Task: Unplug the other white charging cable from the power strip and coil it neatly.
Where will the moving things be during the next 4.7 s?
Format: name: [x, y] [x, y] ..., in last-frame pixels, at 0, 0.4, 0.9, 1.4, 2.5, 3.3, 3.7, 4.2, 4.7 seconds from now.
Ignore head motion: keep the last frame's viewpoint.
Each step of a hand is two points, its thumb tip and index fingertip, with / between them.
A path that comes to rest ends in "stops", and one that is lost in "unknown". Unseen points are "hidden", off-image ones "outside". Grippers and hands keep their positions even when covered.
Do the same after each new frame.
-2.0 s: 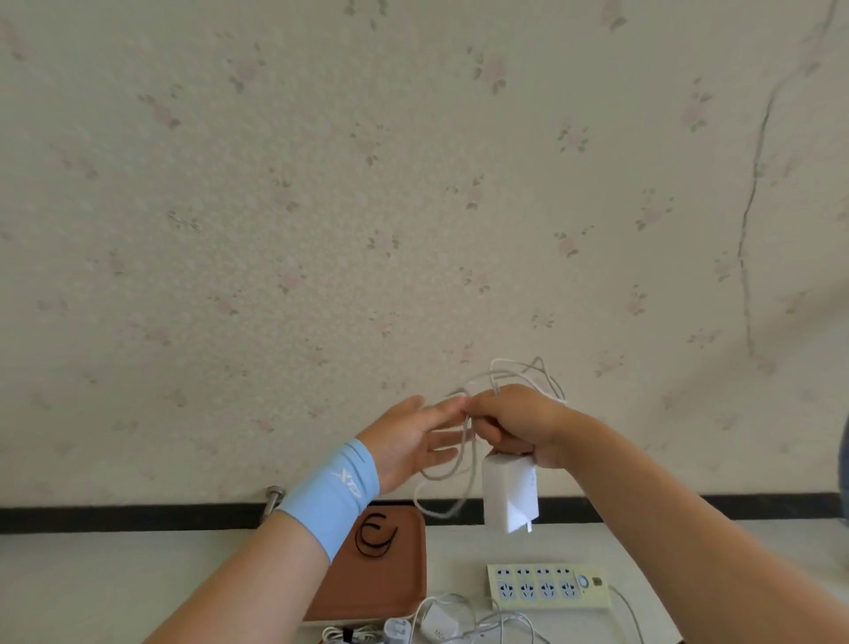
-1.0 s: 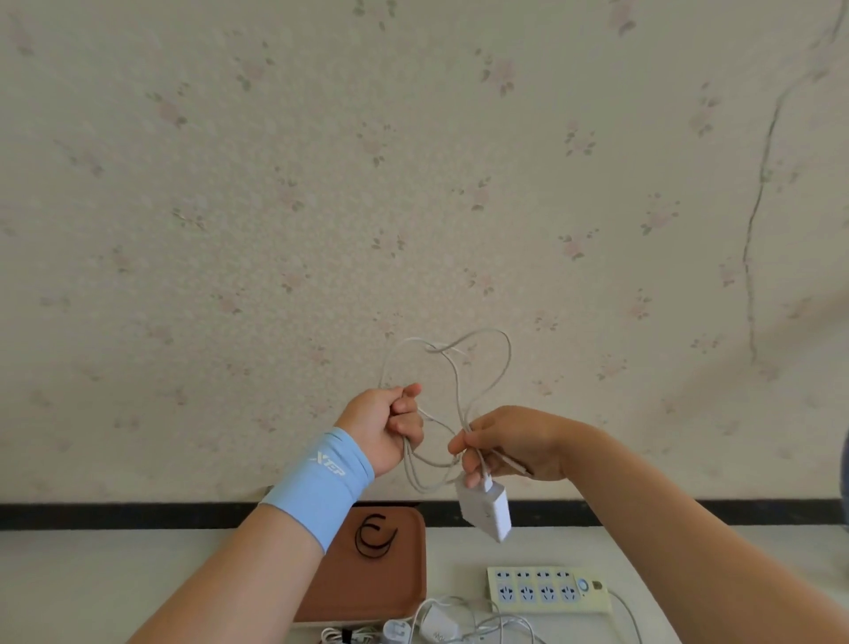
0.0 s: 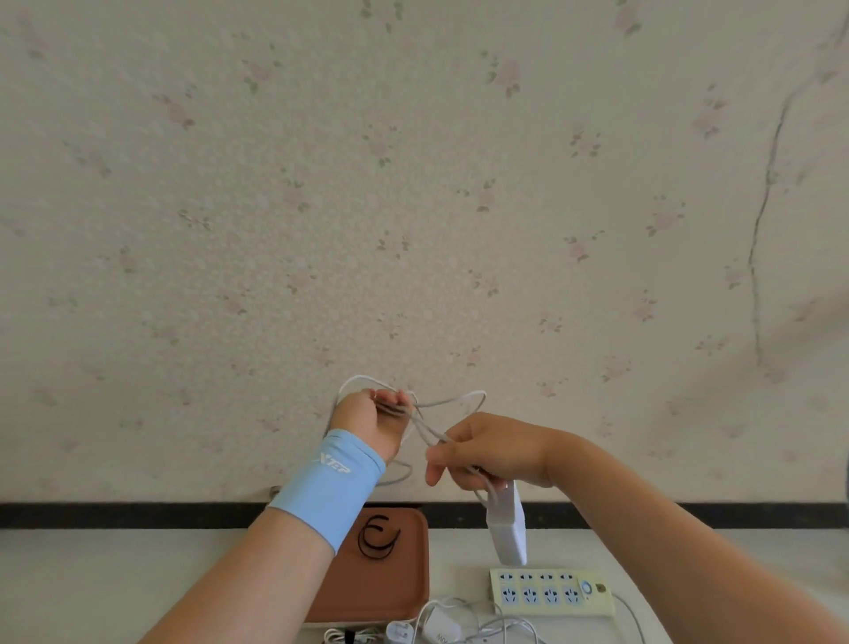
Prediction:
large white charger with cable: [507, 523] [536, 510] [532, 504] [529, 487] [538, 478] [531, 506] [529, 480] [532, 484] [514, 549]
left hand: [386, 409]/[378, 392] [398, 425]/[402, 440] [435, 439]/[426, 382] [407, 386]/[419, 394] [344, 435]/[342, 460] [409, 415]/[424, 368] [449, 426]/[453, 444] [391, 360]/[407, 384] [404, 357]/[407, 384]
right hand: [423, 454]/[430, 486] [467, 442]/[474, 473] [471, 422]/[471, 444] [489, 398]/[475, 417] [506, 389]/[495, 406] [464, 436]/[463, 453] [492, 392]/[483, 410] [467, 400]/[467, 418] [419, 510]/[431, 526]

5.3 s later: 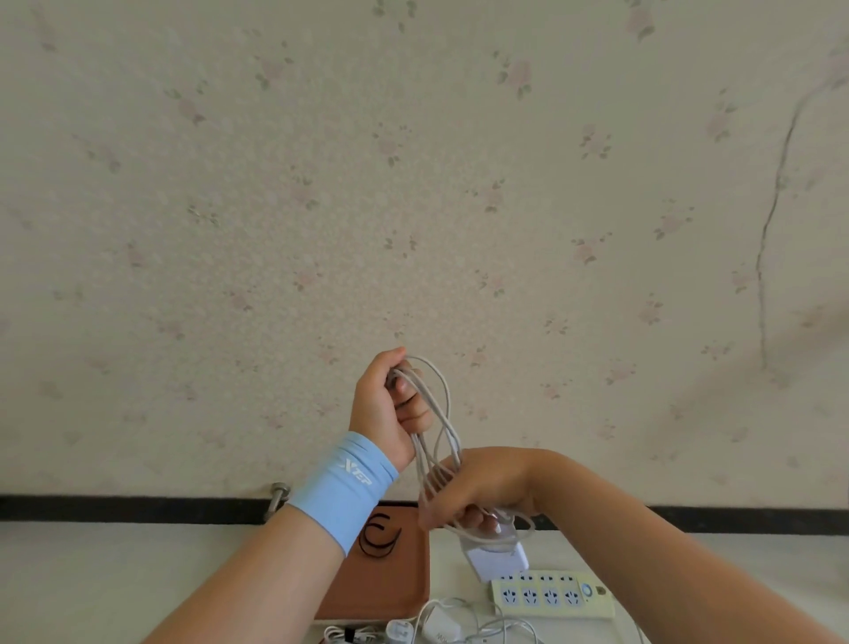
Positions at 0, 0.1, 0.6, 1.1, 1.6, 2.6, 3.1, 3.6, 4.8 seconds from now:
large white charger with cable: [496, 552] [497, 555] [542, 541] [526, 518] [522, 505] [519, 483] [505, 504] [481, 532] [466, 502]
left hand: [405, 354]/[397, 389] [401, 354]/[389, 387] [400, 372]/[405, 407] [456, 486]/[453, 453] [463, 392]/[436, 423] [446, 373]/[471, 380] [451, 368]/[460, 393] [457, 361]/[464, 366] [454, 389]/[466, 408]
right hand: [421, 521]/[434, 525] [433, 529]/[427, 527] [489, 481]/[484, 479] [471, 469]/[472, 479] [462, 456]/[480, 469] [434, 427]/[441, 427] [463, 453]/[463, 464] [447, 478]/[427, 472] [411, 444]/[413, 453]

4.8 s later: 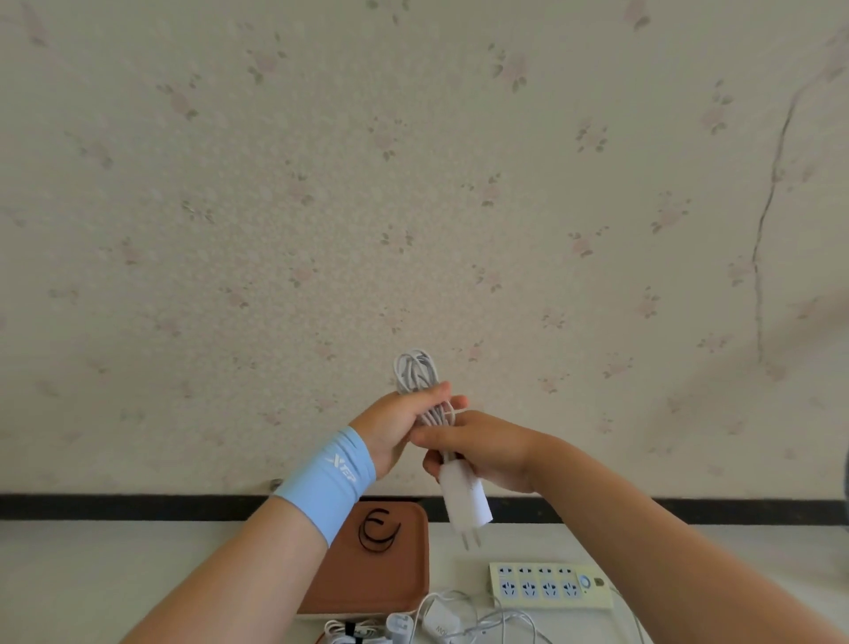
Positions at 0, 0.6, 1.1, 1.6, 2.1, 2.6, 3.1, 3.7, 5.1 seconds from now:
large white charger with cable: [464, 495] [385, 488] [308, 553] [317, 577] [317, 580] [330, 551] [345, 541] [395, 510] [393, 495]
black cable tie strap: [383, 534] [383, 534] [383, 534] [383, 534] [374, 516] [379, 499] [438, 416] [466, 378] [441, 404]
left hand: [451, 384]/[463, 402] [384, 390]/[376, 407] [352, 481]/[342, 490] [355, 507]/[344, 518] [351, 507]/[341, 518] [356, 474]/[348, 483] [398, 439]/[393, 446] [461, 447]/[449, 451] [424, 381]/[438, 419]
right hand: [409, 439]/[411, 448] [413, 461]/[405, 441] [413, 515]/[395, 519] [387, 562]/[379, 559] [372, 519]/[359, 509] [353, 477]/[368, 499] [417, 401]/[412, 413] [443, 396]/[456, 383] [416, 388]/[436, 419]

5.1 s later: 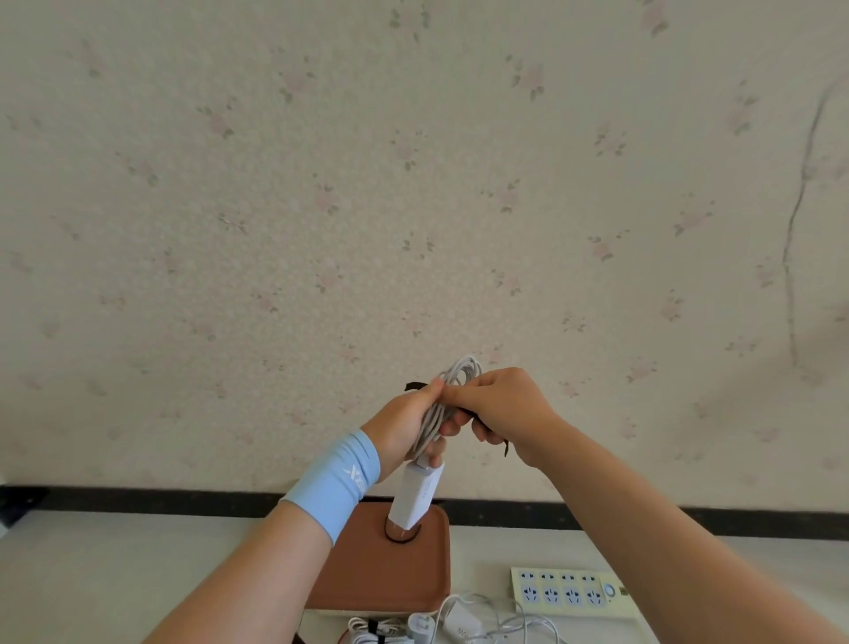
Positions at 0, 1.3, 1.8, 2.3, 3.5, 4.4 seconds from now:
large white charger with cable: [415, 493] [384, 489] [465, 432] [406, 507] [389, 505] [408, 490]
black cable tie strap: [462, 406] [445, 426] [449, 422] [448, 436] [417, 428] [448, 430]
left hand: [445, 382]/[459, 420] [454, 405]/[435, 437] [452, 395]/[438, 430] [448, 410]/[446, 439] [409, 409]/[413, 434] [446, 410]/[444, 427]
right hand: [437, 389]/[457, 420] [460, 409]/[447, 415] [465, 416]/[454, 412] [461, 412]/[463, 420] [425, 447]/[420, 432] [446, 440]/[466, 430]

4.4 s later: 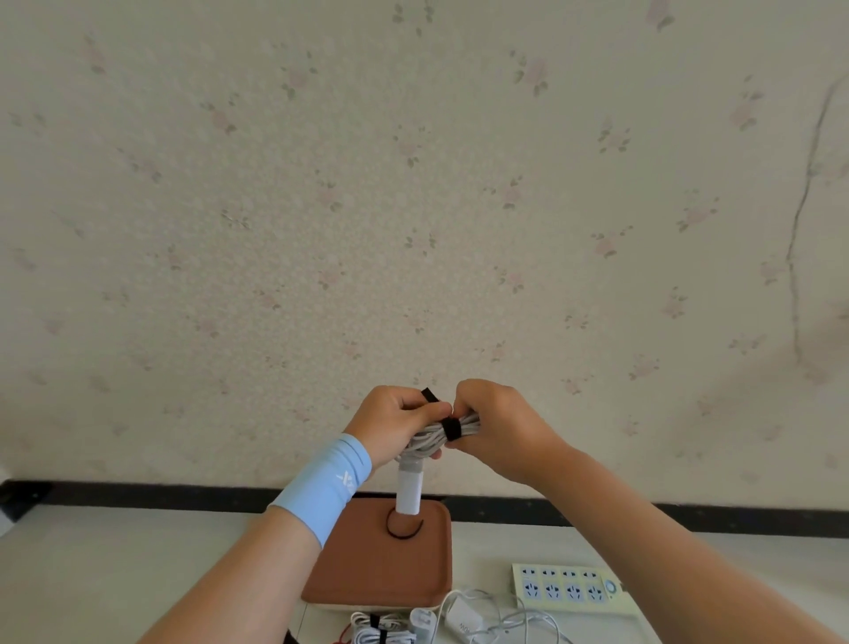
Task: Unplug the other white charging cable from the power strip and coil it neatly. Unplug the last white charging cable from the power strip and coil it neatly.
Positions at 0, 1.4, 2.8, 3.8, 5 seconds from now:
large white charger with cable: [410, 486] [423, 479] [422, 477] [429, 512] [400, 640]
black cable tie strap: [450, 426] [447, 425] [445, 405] [400, 434] hidden
left hand: [448, 407]/[446, 424] [448, 409]/[445, 407] [445, 394]/[449, 402] [418, 441]/[438, 423] [341, 628]/[359, 607]
right hand: [448, 437]/[468, 426] [454, 412]/[452, 401] [437, 392]/[439, 386] [421, 447]/[408, 445] outside/[410, 625]

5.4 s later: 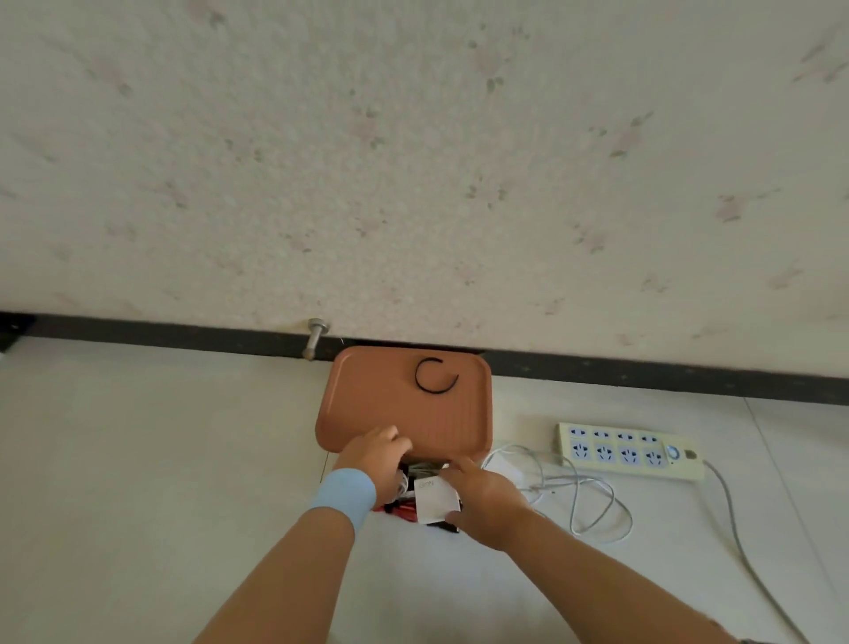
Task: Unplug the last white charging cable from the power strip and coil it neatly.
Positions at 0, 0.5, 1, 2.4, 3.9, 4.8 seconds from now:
large white charger with cable: [435, 499] [451, 511] [451, 511] [451, 511] hidden hidden
smaller white charger with cable: [505, 470] [505, 470] [503, 472] [585, 263] [771, 314] [730, 344]
left hand: [395, 467]/[404, 450] [474, 468]/[494, 449] [481, 454]/[490, 453] [650, 257]/[605, 231] [604, 160]/[645, 107] [624, 42]/[658, 77]
right hand: [448, 510]/[443, 469] [535, 473]/[519, 462] [517, 494]/[512, 451] [693, 301]/[683, 322] [726, 209]/[674, 250] [627, 247]/[594, 281]

